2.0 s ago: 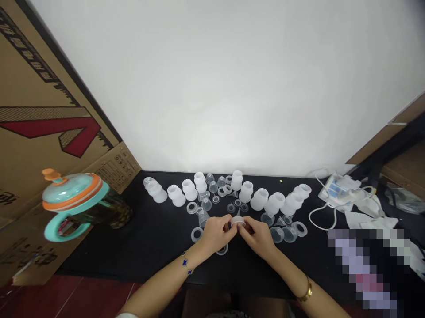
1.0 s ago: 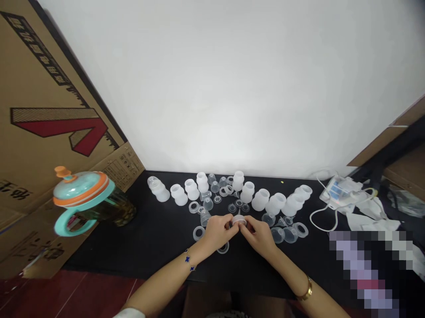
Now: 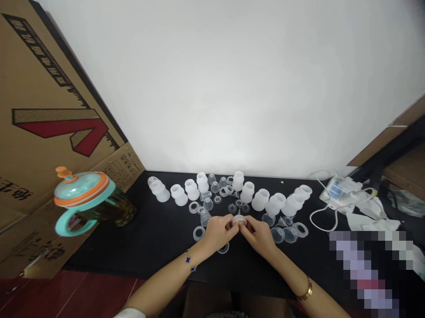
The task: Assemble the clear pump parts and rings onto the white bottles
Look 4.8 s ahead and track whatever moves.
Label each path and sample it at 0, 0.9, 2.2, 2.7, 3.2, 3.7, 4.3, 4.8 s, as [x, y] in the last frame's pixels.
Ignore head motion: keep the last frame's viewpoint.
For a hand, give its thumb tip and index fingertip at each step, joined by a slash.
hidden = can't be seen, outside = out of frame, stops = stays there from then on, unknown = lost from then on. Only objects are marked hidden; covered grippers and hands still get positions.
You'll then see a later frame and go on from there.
left hand: [235, 222]/[229, 230] [235, 222]/[229, 230] [235, 221]/[231, 229] [231, 221]/[229, 228] [237, 221]/[233, 224] [233, 220]/[231, 225] [236, 218]/[234, 211] [235, 217]/[236, 214]

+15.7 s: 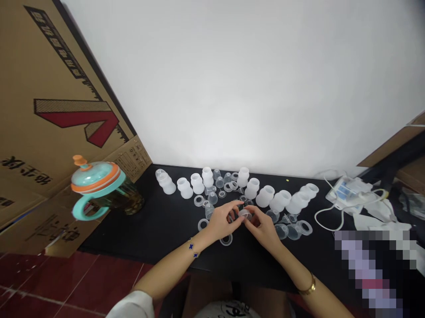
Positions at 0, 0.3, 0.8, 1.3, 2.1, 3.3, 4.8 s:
left hand: [242, 218]/[245, 204] [244, 219]/[245, 206] [242, 213]/[243, 207] [247, 222]/[247, 209] [248, 224]/[247, 211] [249, 224]/[248, 211] [240, 210]/[244, 205]

